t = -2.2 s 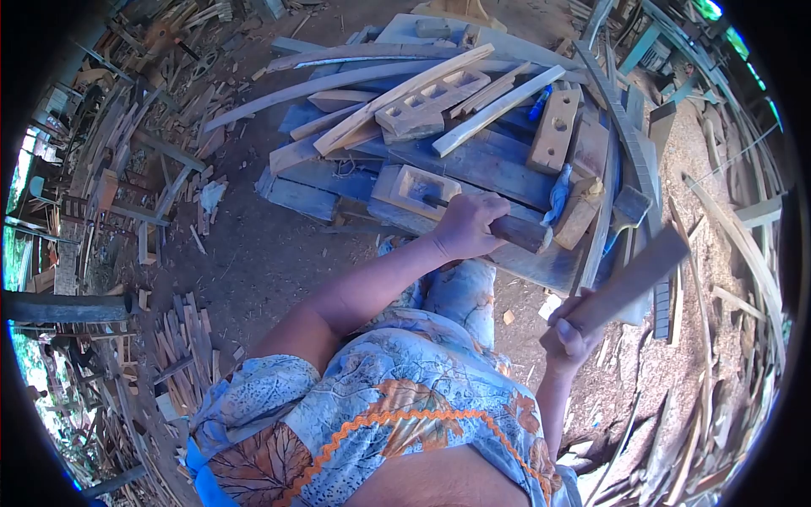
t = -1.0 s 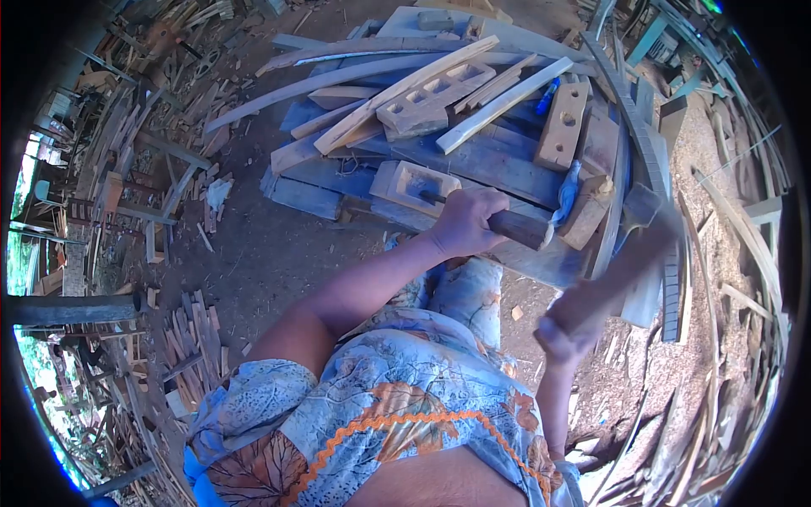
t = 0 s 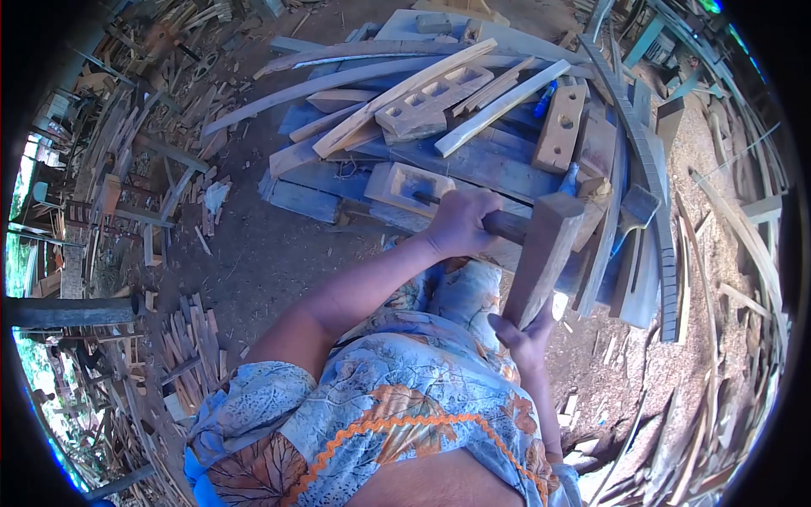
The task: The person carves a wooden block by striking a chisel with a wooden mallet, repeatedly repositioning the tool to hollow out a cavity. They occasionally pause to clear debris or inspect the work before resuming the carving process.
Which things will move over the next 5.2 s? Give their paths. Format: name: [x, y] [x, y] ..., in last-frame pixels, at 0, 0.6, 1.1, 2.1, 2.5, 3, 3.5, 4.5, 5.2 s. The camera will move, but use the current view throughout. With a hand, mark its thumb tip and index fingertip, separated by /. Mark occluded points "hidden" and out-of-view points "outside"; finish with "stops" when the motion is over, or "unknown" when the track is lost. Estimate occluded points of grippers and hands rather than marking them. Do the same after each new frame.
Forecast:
wooden club mallet: [540, 262] [632, 321] [618, 290] [620, 330] [555, 257] [556, 267] [621, 291] [589, 306] [610, 283]
wooden-handled chisel: [487, 219] [488, 218] [508, 239] [487, 215] stops
left hand: [496, 230]/[492, 211] [498, 231]/[492, 215] [513, 249]/[512, 229] [500, 227]/[491, 208] [496, 228]/[488, 208] [495, 233]/[488, 214] stops
right hand: [510, 323]/[537, 287] [556, 332]/[585, 292] [558, 320]/[580, 288] [521, 323]/[563, 283] [502, 310]/[529, 278] [509, 329]/[535, 289] [538, 336]/[575, 292] [505, 326]/[538, 291] [531, 339]/[571, 292]

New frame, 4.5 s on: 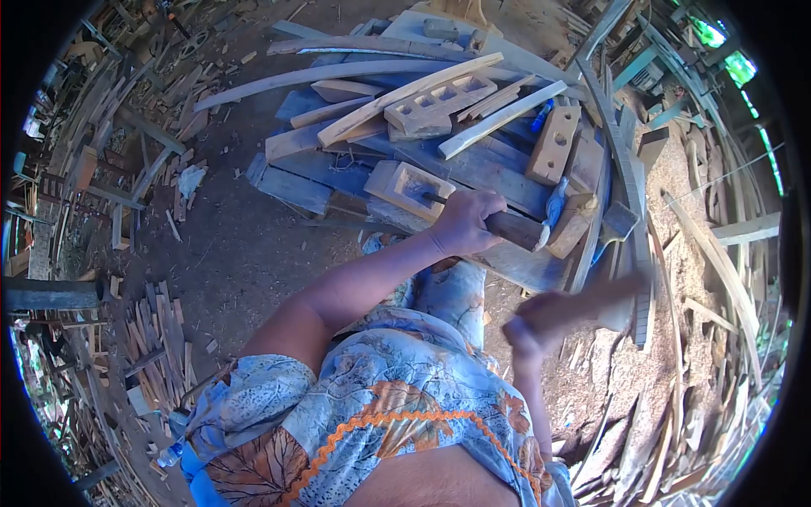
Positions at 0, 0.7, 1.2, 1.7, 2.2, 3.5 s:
wooden club mallet: [583, 304] [604, 284] [622, 293] [584, 293] [592, 267] [346, 69]
wooden-handled chisel: [490, 219] [495, 221] [491, 217] [492, 218] [378, 119] [368, 136]
left hand: [501, 232]/[494, 215] [504, 236]/[501, 216] [501, 230]/[494, 211] [504, 234]/[497, 216] [404, 105]/[397, 107] [389, 117]/[381, 127]
right hand: [508, 321]/[535, 290] [536, 332]/[568, 292] [535, 327]/[574, 286] [505, 318]/[543, 277] [531, 322]/[558, 292] [361, 98]/[378, 65]

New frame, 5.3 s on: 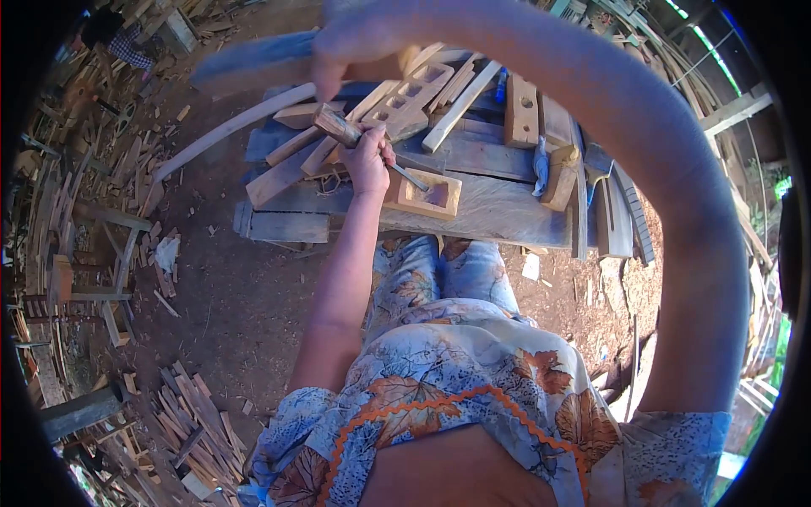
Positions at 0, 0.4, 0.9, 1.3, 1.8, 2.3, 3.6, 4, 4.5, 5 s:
wooden club mallet: [298, 60] [298, 55] [367, 101] [353, 58] [338, 81] [328, 87] [399, 119] [416, 65] [381, 90] [353, 83]
wooden-handled chisel: hidden [374, 146] [383, 153] [370, 143] [373, 154] [374, 154] [399, 166] [389, 147] [388, 155] [388, 158]
right hand: [355, 103]/[345, 81] [354, 107]/[345, 90] [401, 125]/[397, 84] [393, 102]/[411, 80] [393, 118]/[389, 78] [392, 138]/[388, 98] [444, 150]/[436, 111] [466, 112]/[462, 80] [417, 122]/[408, 96] [403, 130]/[398, 100]

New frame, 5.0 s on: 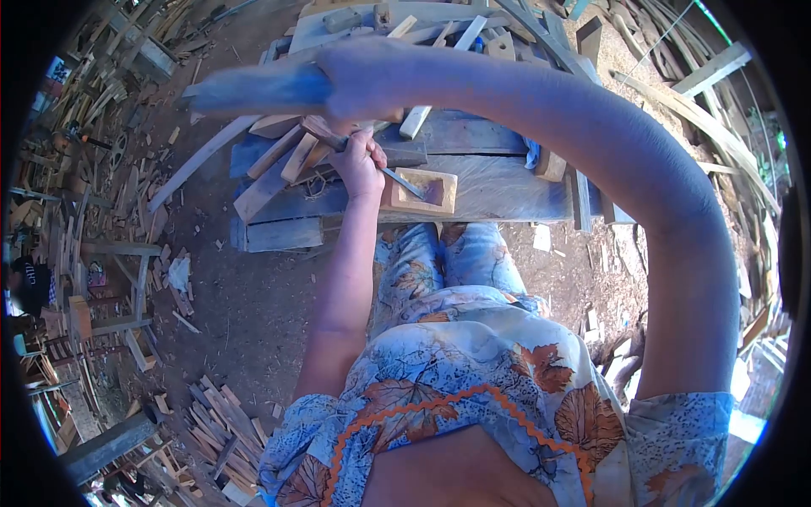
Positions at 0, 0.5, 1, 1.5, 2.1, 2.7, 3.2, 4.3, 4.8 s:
wooden club mallet: [294, 91] [344, 115] [345, 90] [314, 45] [354, 101] [304, 79] [368, 91] [428, 69] [340, 64]
wooden-handled chisel: [360, 155] [373, 160] [367, 151] [366, 144] [371, 154] [377, 156] [382, 155] [367, 148] [369, 153]
right hand: [353, 129]/[348, 96] [391, 143]/[375, 109] [408, 123]/[398, 81] [384, 95]/[381, 63] [402, 123]/[399, 94] [363, 123]/[361, 97] [405, 117]/[394, 90] [473, 135]/[473, 95] [391, 107]/[389, 78]

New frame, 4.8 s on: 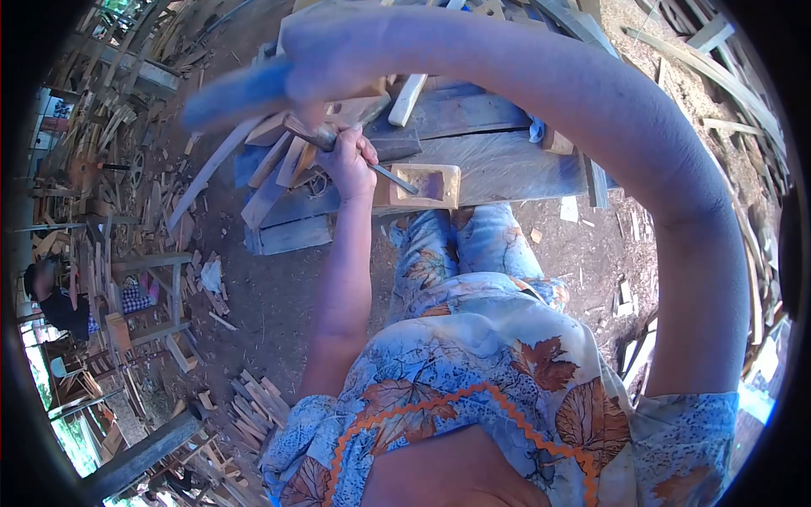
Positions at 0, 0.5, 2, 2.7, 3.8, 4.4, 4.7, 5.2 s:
wooden club mallet: [272, 86] [287, 77] [482, 149] [481, 148] [475, 149] [477, 148] stops
wooden-handled chisel: [350, 153] [352, 149] [395, 219] [388, 188] [315, 300] [369, 196] [366, 184] [418, 188]
wooden block with a rectangular cavity: [422, 186] [422, 186] [425, 188] [425, 190] [333, 256] [416, 181] [405, 185] [405, 185]
left hand: [356, 125]/[349, 133] [359, 122]/[352, 132] [394, 221]/[411, 195] [400, 216]/[398, 166] [307, 283]/[330, 274] [389, 212]/[367, 173] [392, 209]/[380, 194] [422, 214]/[410, 178]
right hand: [331, 118]/[333, 83] [369, 123]/[372, 87] [505, 191]/[519, 162] [503, 192]/[517, 160] [497, 193]/[513, 158] [500, 194]/[516, 157] stops

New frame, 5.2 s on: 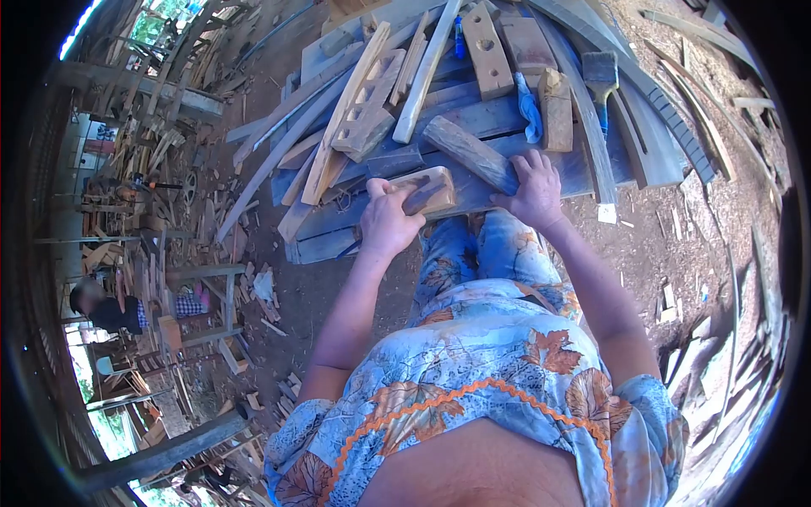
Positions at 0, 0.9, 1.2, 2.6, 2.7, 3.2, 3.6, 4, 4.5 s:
wooden club mallet: [474, 156] [482, 160] [465, 145] [597, 194] [547, 183] [559, 183] [568, 181] [553, 191] [595, 182]
wooden-handled chisel: [416, 199] [440, 159] [467, 180] [473, 181] [473, 183] [468, 184] [467, 185] [466, 184] [464, 179]
left hand: [420, 222]/[409, 190] [469, 165]/[453, 147] [489, 184]/[477, 165] [491, 188]/[476, 166] [490, 189]/[477, 167] [488, 191]/[475, 170] [488, 193]/[476, 170] [485, 194]/[474, 173] [484, 187]/[471, 167]
right hand: [501, 197]/[513, 164] [501, 198]/[513, 163] [495, 196]/[506, 157] [552, 248]/[569, 196] [546, 249]/[563, 196] [550, 254]/[563, 203] [553, 254]/[569, 204] [548, 257]/[557, 214] [574, 252]/[587, 206]

